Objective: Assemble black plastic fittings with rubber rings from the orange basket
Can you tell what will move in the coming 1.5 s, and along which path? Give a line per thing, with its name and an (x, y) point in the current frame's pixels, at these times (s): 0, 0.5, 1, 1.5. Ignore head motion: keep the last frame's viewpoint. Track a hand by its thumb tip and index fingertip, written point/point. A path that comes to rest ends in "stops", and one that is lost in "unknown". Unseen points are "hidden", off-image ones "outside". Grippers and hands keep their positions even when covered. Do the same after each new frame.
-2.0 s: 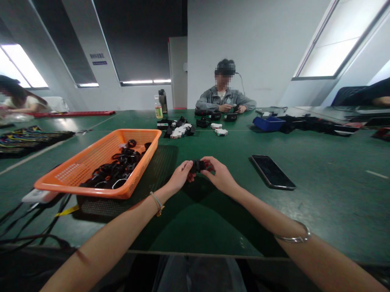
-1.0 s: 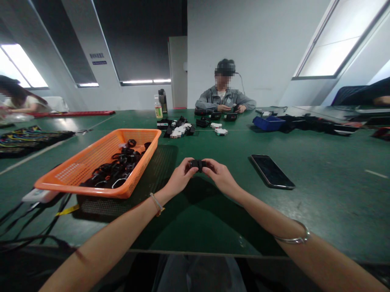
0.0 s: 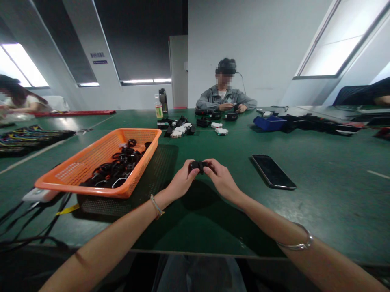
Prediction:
left hand: (198, 168)/(197, 166) (194, 161)/(196, 168) (198, 167)/(197, 170) (200, 170)/(197, 166)

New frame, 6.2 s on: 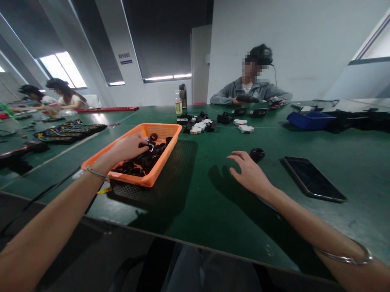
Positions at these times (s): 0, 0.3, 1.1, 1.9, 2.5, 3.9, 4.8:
black round plastic fitting: hidden (196, 158) (218, 163) stops
right hand: (231, 168)/(225, 159) (226, 162)/(216, 167) (223, 174)/(223, 160) (222, 175)/(221, 161) stops

